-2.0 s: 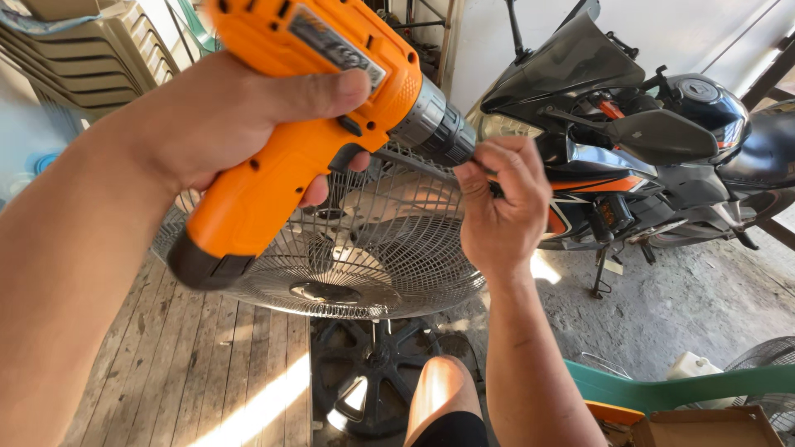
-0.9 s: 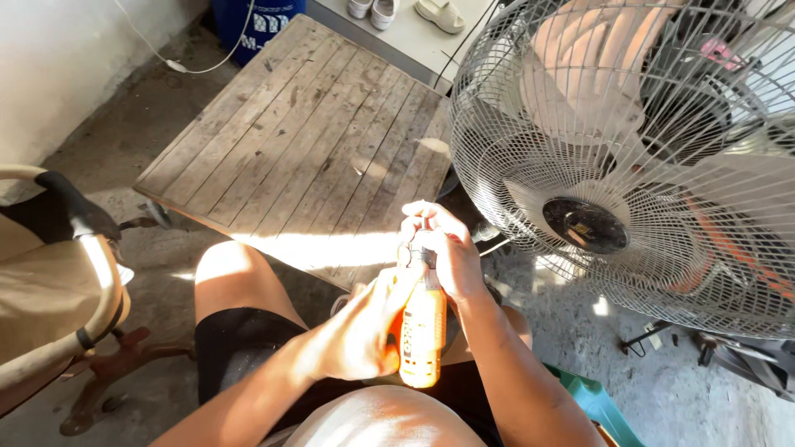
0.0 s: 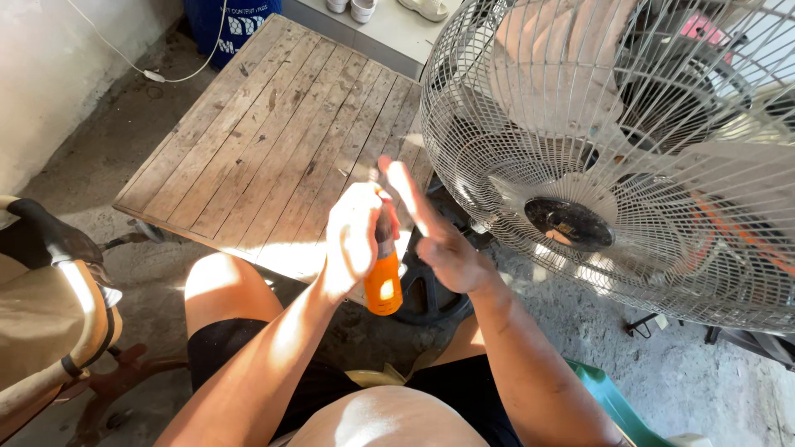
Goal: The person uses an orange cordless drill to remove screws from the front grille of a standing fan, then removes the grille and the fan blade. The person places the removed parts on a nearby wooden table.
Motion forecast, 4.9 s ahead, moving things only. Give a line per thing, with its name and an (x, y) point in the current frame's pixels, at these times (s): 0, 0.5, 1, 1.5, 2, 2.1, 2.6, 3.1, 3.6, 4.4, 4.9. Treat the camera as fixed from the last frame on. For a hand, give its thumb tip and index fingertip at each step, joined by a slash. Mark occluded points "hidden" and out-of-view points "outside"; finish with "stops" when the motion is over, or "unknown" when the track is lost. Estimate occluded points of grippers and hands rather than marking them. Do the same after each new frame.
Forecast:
orange cordless drill: (383, 267) (403, 255) (411, 249) (403, 272) (410, 283) (414, 286) (411, 307) (410, 301) (427, 300) (637, 383) outside
left hand: (369, 199)/(387, 196) (338, 158)/(362, 163) (335, 147)/(356, 148) (353, 160)/(376, 170) (381, 166)/(397, 187) (384, 171)/(398, 189) (410, 227)/(403, 220) (391, 207)/(386, 214) (411, 197)/(406, 208) outside/(709, 270) (703, 386)/(689, 270)
right hand: (430, 240)/(398, 174) (394, 252)/(396, 212) (386, 259)/(396, 230) (388, 261)/(409, 223) (400, 261)/(421, 226) (401, 263)/(423, 231) (394, 272)/(408, 247) (384, 276)/(395, 256) (384, 275)/(403, 252) (632, 320)/(570, 311) outside

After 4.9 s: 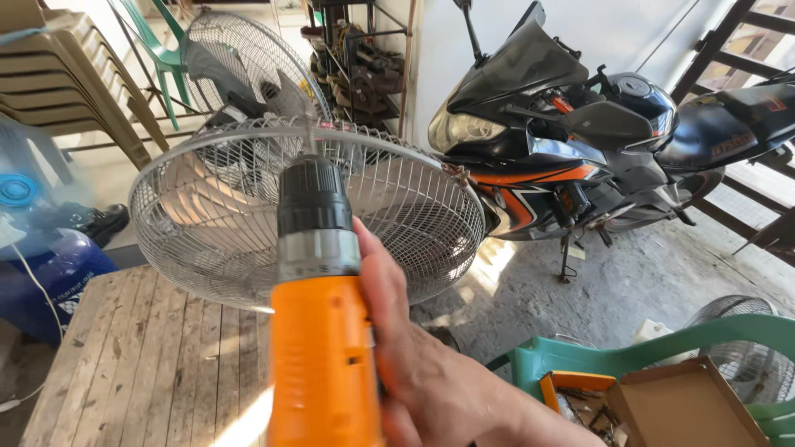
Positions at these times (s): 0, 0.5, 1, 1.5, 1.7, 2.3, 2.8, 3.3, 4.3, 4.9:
orange cordless drill: (320, 329) (270, 125) (314, 134) (318, 121) (320, 124) (329, 113) (332, 105) (336, 112) (335, 106) (330, 107)
round wire front grille: (248, 230) (248, 230) (342, 249) (343, 250) (343, 248) (342, 249) (339, 249) (340, 244) stops
left hand: (323, 348)/(313, 272) (289, 172)/(297, 134) (328, 157)/(340, 137) (337, 147)/(348, 123) (342, 146)/(354, 123) (349, 134)/(369, 109) (345, 132)/(366, 107) (354, 126)/(374, 113) (347, 126)/(371, 110) (345, 128)/(368, 112)
right hand: (354, 418)/(369, 248) (458, 203)/(473, 168) (464, 188)/(466, 180) (464, 188)/(465, 181) (464, 187)/(465, 180) (464, 189)/(465, 182) (464, 187)/(465, 182) stops

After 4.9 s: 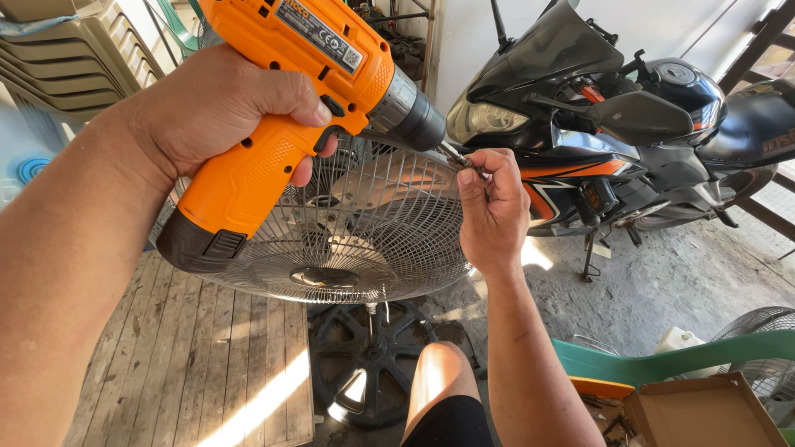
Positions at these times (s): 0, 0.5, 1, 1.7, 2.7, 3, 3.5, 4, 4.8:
orange cordless drill: (292, 89) (287, 94) outside (209, 372) hidden hidden (182, 405) stops
round wire front grille: (329, 232) (326, 231) (317, 217) (328, 205) (258, 223) (267, 215) (246, 209) (257, 222) (275, 229)
thin metal clamp ring: hidden hidden (297, 110) (350, 61) (252, 150) (271, 141) (246, 136) (242, 144) (271, 150)
black standing fan: (340, 184) (338, 184) (307, 176) (306, 163) (294, 178) (307, 170) (283, 168) (272, 176) (286, 185)
left hand: (318, 113)/(349, 94) (318, 110)/(342, 77) (26, 311)/outside (195, 373)/(191, 336) (432, 187)/(413, 173) (427, 182)/(411, 181) (427, 204)/(407, 174) (371, 194)/(360, 193) (178, 198)/(125, 133)
right hand: (461, 168)/(464, 166) (464, 164)/(464, 163) (470, 156)/(479, 148) (471, 152)/(449, 141) (448, 178)/(458, 173) (440, 185)/(458, 172) (451, 197)/(455, 194) (438, 211)/(453, 208) (451, 231)/(465, 215)

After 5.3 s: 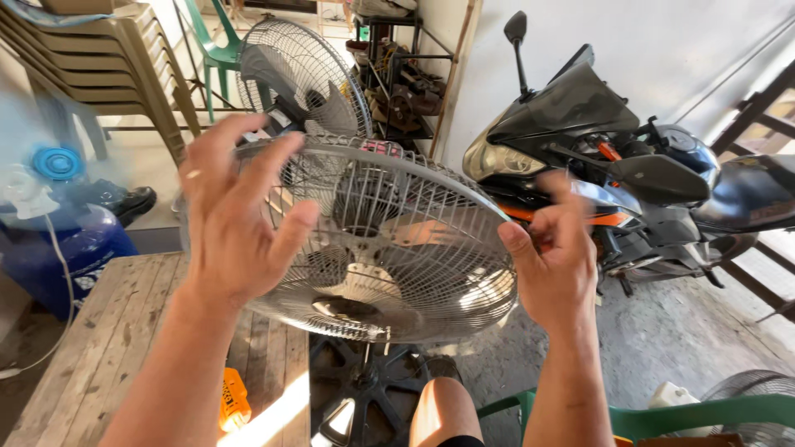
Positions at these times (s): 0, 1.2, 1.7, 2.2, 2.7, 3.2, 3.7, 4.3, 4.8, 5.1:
round wire front grille: (354, 248) (337, 252) (348, 245) (337, 232) (346, 229) (340, 230) (338, 223) (325, 226) (335, 227) (326, 237)
thin metal clamp ring: (360, 154) (301, 152) (381, 155) (339, 137) (362, 137) (363, 148) (355, 155) (347, 158) (350, 144) (330, 149)
black standing fan: (370, 205) (372, 215) (371, 209) (365, 192) (371, 188) (384, 193) (379, 183) (375, 187) (367, 184) (349, 186)
left hand: (310, 207)/(292, 141) (426, 192)/(401, 185) (396, 162)/(374, 155) (358, 192)/(342, 181) (358, 239)/(349, 225) (545, 233)/(547, 211) (506, 221)/(489, 212) (479, 278)/(487, 233) (478, 233)/(476, 214) (468, 213)/(451, 202)
right hand: (505, 227)/(554, 192) (464, 208)/(475, 210) (416, 254)/(466, 204) (429, 248)/(481, 201) (449, 253)/(501, 206) (534, 225)/(536, 216) (525, 225)/(532, 220) (452, 304)/(496, 257) (469, 270)/(502, 225) (478, 213)/(489, 218)

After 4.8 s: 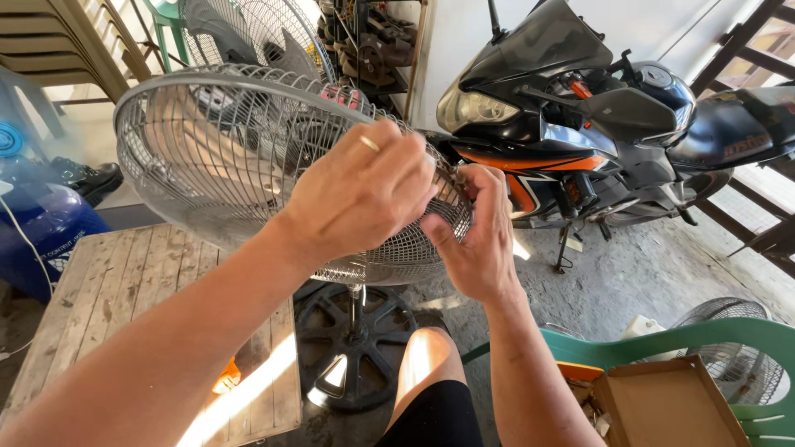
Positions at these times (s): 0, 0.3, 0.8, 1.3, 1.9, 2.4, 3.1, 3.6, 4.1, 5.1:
orange cordless drill: (229, 376) (229, 376) (229, 376) (229, 376) (229, 376) (229, 376) (229, 376) (229, 376) (125, 387) (104, 313)
round wire front grille: (286, 186) (281, 198) (290, 193) (333, 246) (341, 265) (330, 263) (325, 265) (152, 227) (95, 270) (134, 287)
thin metal clamp ring: (286, 93) (272, 101) (282, 108) (306, 250) (279, 302) (168, 286) (92, 302) (142, 286) (152, 295) (152, 295)
black standing fan: (323, 143) (305, 147) (311, 147) (329, 150) stops
left hand: (434, 183)/(429, 162) (421, 162)/(403, 152) (425, 178)/(411, 154) (412, 215)/(387, 189) (364, 264)/(351, 207) outside outside/(6, 405) (114, 346)/(129, 375) (229, 391)/(209, 372) (161, 346)/(141, 331)
right hand: (426, 221)/(461, 175) (435, 164)/(448, 169) (433, 182)/(448, 181) (417, 214)/(429, 215) (399, 252)/(420, 230) (395, 304)/(402, 274) (385, 287)/(399, 276) (253, 277)/(272, 258) (129, 321)/(129, 306) (266, 361)/(259, 355)

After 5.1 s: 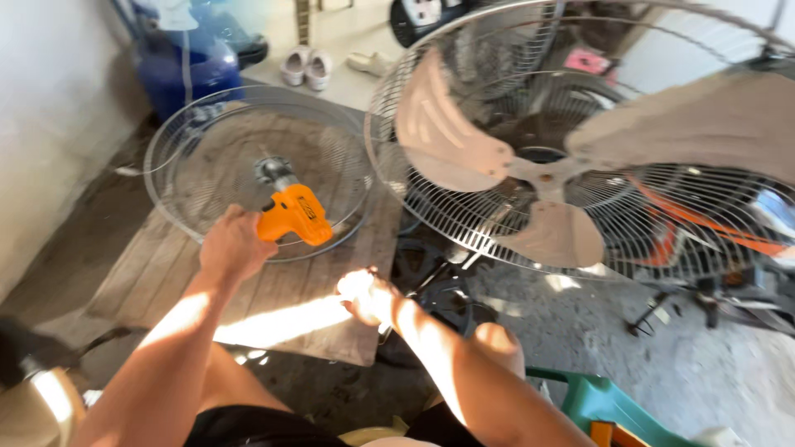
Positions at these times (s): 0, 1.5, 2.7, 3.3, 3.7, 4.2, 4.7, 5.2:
orange cordless drill: (288, 214) (314, 216) stops
three-wing metal fan blade: (547, 178) (546, 202) (577, 215) (540, 191) (535, 193) (541, 194) (530, 180) (520, 196)
black standing fan: (565, 137) (565, 137) (565, 137) (538, 146) (534, 148) (507, 152) (540, 170) (537, 179)
left hand: (272, 246)/(261, 224) (518, 217)/(506, 213) (518, 248)/(542, 220) (557, 228)/(486, 169) (528, 208)/(496, 169) (524, 204)/(499, 160) (512, 192)/(517, 154) (508, 194)/(501, 183)
right hand: (346, 303)/(342, 294) (548, 244)/(550, 221) (637, 265)/(649, 256) (644, 292)/(649, 267) (659, 275)/(615, 246) (522, 182)/(494, 181) (561, 217)/(517, 195) (532, 262)/(555, 238)

